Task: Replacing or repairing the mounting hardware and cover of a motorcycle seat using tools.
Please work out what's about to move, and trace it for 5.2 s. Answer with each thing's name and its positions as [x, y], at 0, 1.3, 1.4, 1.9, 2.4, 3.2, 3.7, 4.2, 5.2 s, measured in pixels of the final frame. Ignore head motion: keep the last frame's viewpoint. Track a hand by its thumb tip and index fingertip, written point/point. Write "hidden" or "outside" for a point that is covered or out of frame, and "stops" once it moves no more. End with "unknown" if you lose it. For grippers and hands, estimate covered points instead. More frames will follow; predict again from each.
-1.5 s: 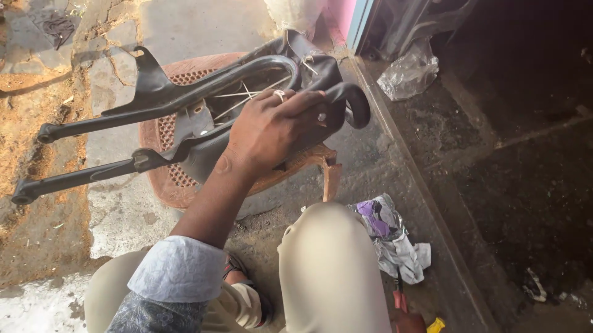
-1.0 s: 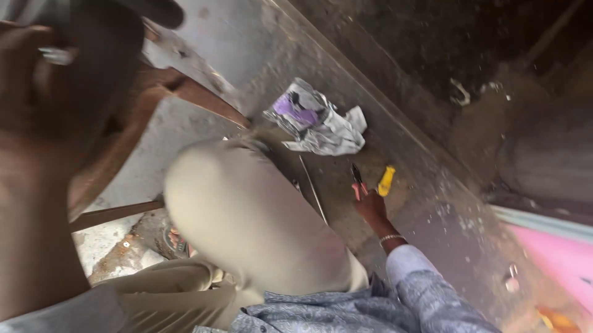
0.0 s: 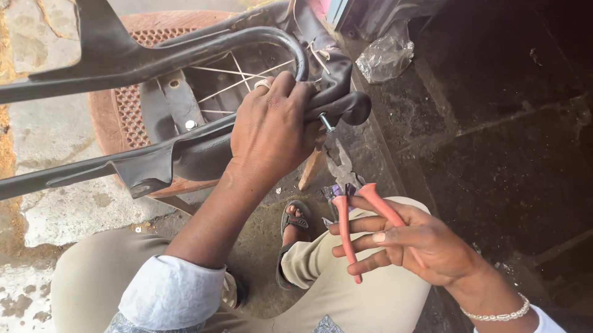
red-handled pliers: [354, 192] [356, 173] [359, 175] [363, 178] [358, 185] [369, 190] [378, 192] [387, 230] [430, 164]
black motorcycle seat with metal frame: [218, 97] [225, 99] [226, 100] [224, 99] [221, 100] [218, 109] [225, 114] [208, 112] [311, 108]
left hand: [318, 131]/[310, 97] [322, 133]/[309, 96] [321, 131]/[309, 96] [323, 124]/[346, 79] [316, 128]/[316, 98] [337, 95]/[325, 92] [338, 94]/[328, 88] [329, 90]/[322, 91] [311, 121]/[308, 96]
right hand: [377, 231]/[345, 201] [407, 228]/[356, 181] [403, 227]/[358, 181] [392, 214]/[357, 186] [424, 235]/[343, 198] [434, 245]/[365, 190] [421, 245]/[386, 182] [411, 259]/[402, 237] [417, 190]/[410, 173]

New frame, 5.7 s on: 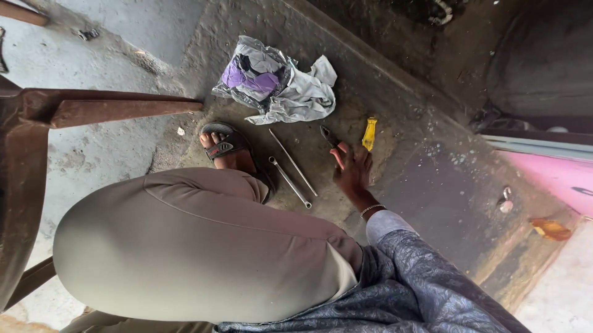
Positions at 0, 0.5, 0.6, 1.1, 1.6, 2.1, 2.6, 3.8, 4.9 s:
red-handled pliers: [336, 151] [340, 173] [340, 173] hidden hidden hidden hidden hidden hidden
silver ring spanner: [290, 182] [290, 198] [304, 192] [158, 137] [34, 278] outside outside outside outside
right hand: [336, 164]/[340, 142] [289, 195]/[289, 191] [305, 195]/[306, 194] outside/[168, 31] outside outside outside/[7, 209] [56, 203]/[82, 216] [84, 192]/[106, 195]

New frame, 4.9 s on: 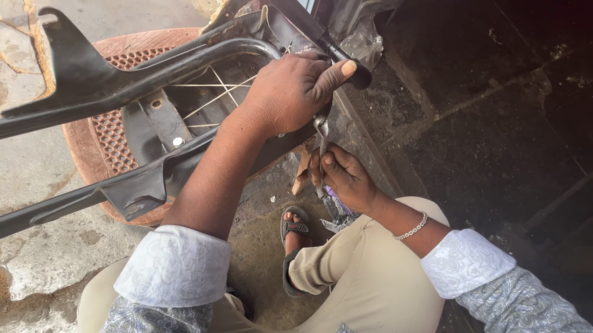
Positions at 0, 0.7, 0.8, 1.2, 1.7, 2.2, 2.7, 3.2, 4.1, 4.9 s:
silver ring spanner: [322, 155] [325, 151] [323, 150] [327, 149] [332, 151] [346, 139] [349, 135] [357, 141] [344, 138] [350, 137]
black motorcycle seat with metal frame: [208, 109] [207, 110] [209, 110] [211, 113] [214, 116] [215, 117] [220, 119] [238, 115] [217, 114] [213, 115]
silver hex bolt: [319, 119] [321, 125] [318, 124] [317, 125] [321, 132] [331, 132] [325, 125] [325, 130] [319, 120] [323, 121]
left hand: [350, 68]/[325, 91] [356, 74]/[323, 94] [359, 79]/[322, 95] [357, 74]/[321, 94] [363, 87]/[322, 108] [366, 92]/[322, 111] [362, 83]/[335, 103] [366, 83]/[345, 110] [365, 76]/[342, 87] [361, 75]/[335, 93]
right hand: [329, 159]/[317, 168] [333, 155]/[326, 170] [330, 155]/[316, 165] [333, 155]/[322, 165] [331, 161]/[327, 168] [348, 150]/[348, 145] [348, 149]/[356, 150] [351, 154]/[356, 149] [335, 156]/[344, 167] [340, 146]/[354, 158]

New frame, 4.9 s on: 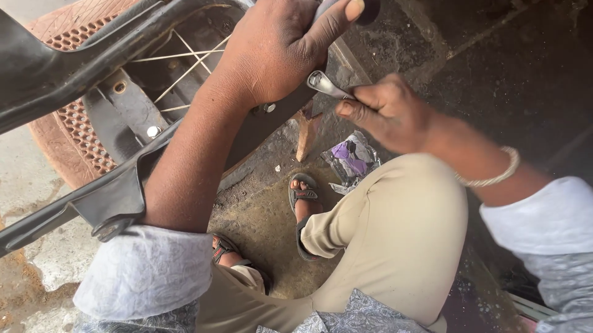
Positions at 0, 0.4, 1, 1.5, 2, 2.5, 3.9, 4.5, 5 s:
silver ring spanner: [348, 96] [322, 117] [324, 89] [317, 82] [305, 90] [374, 57] [259, 170] [315, 87] [414, 27]
black motorcycle seat with metal frame: [178, 86] [175, 82] [172, 86] [169, 83] [167, 81] [171, 85] [160, 79] [154, 77] [163, 82]
silver hex bolt: [314, 80] [302, 90] [301, 77] [301, 73] [297, 82] [304, 77] [289, 73] [292, 81] [305, 78]
left hand: [355, 12]/[325, 42] [351, 2]/[343, 30] [341, 13]/[307, 53] outside/[313, 52] outside/[311, 53] outside/[319, 50] outside/[305, 46] outside/[302, 48] outside/[308, 45]
right hand: [337, 109]/[355, 121] [317, 128]/[323, 145] [306, 76]/[307, 91] [314, 78]/[311, 98] [302, 90]/[302, 113] [319, 94]/[336, 83] [304, 73]/[297, 98] [298, 93]/[305, 98] [326, 104]/[348, 94]

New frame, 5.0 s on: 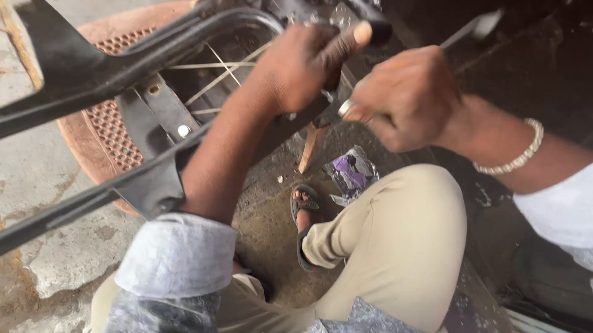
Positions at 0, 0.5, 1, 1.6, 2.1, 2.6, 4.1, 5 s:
silver ring spanner: [422, 60] [297, 164] [381, 81] [310, 159] [308, 173] [274, 155] [440, 75] [373, 122]
black motorcycle seat with metal frame: [207, 94] [205, 88] [202, 86] [205, 90] [206, 85] [205, 87] [200, 92] [219, 104]
silver hex bolt: [329, 96] [321, 87] [317, 96] [319, 89] [314, 89] [316, 91] [310, 100] [317, 98]
left hand: [360, 32]/[329, 70] [355, 22]/[322, 68] [355, 29]/[327, 71] [351, 29]/[323, 74] [350, 19]/[325, 70] [354, 20]/[325, 72] [351, 31]/[318, 81] [347, 30]/[327, 72]
right hand: [346, 118]/[365, 111] [337, 88]/[326, 110] [326, 104]/[342, 109] [338, 93]/[322, 115] [326, 92]/[317, 121] [329, 93]/[313, 121] [359, 106]/[375, 105] [319, 112]/[338, 104]

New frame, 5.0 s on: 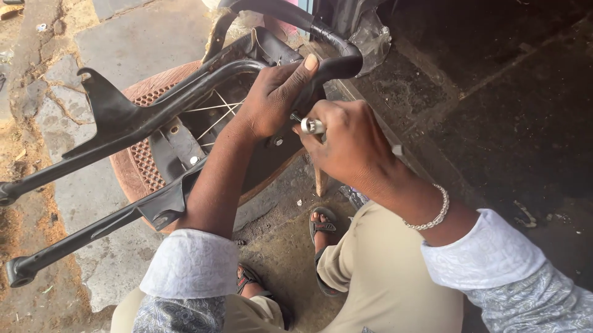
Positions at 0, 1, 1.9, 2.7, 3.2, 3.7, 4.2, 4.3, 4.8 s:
silver ring spanner: [343, 135] [332, 144] [301, 181] [301, 177] [343, 136] [343, 69] [314, 169] [301, 170] [413, 128]
black motorcycle seat with metal frame: [218, 130] [209, 131] [208, 130] [204, 131] [210, 134] [206, 129] stops
silver hex bolt: [296, 118] [301, 122] [304, 122] [303, 119] [306, 130] [307, 124] [308, 119] stops
left hand: [312, 63]/[307, 97] [292, 134]/[287, 110] [293, 132]/[298, 110] [289, 131]/[293, 111] [297, 138]/[298, 117] [295, 133]/[297, 110] [293, 130]/[299, 109] [294, 126]/[298, 108] [299, 132]/[295, 108]
right hand: [296, 130]/[311, 122] [297, 131]/[305, 123] [317, 119]/[309, 145] [314, 121]/[301, 138] [310, 135]/[314, 132] [333, 160]/[336, 151] [317, 123]/[305, 138] [315, 122]/[299, 134] [332, 135]/[346, 134]

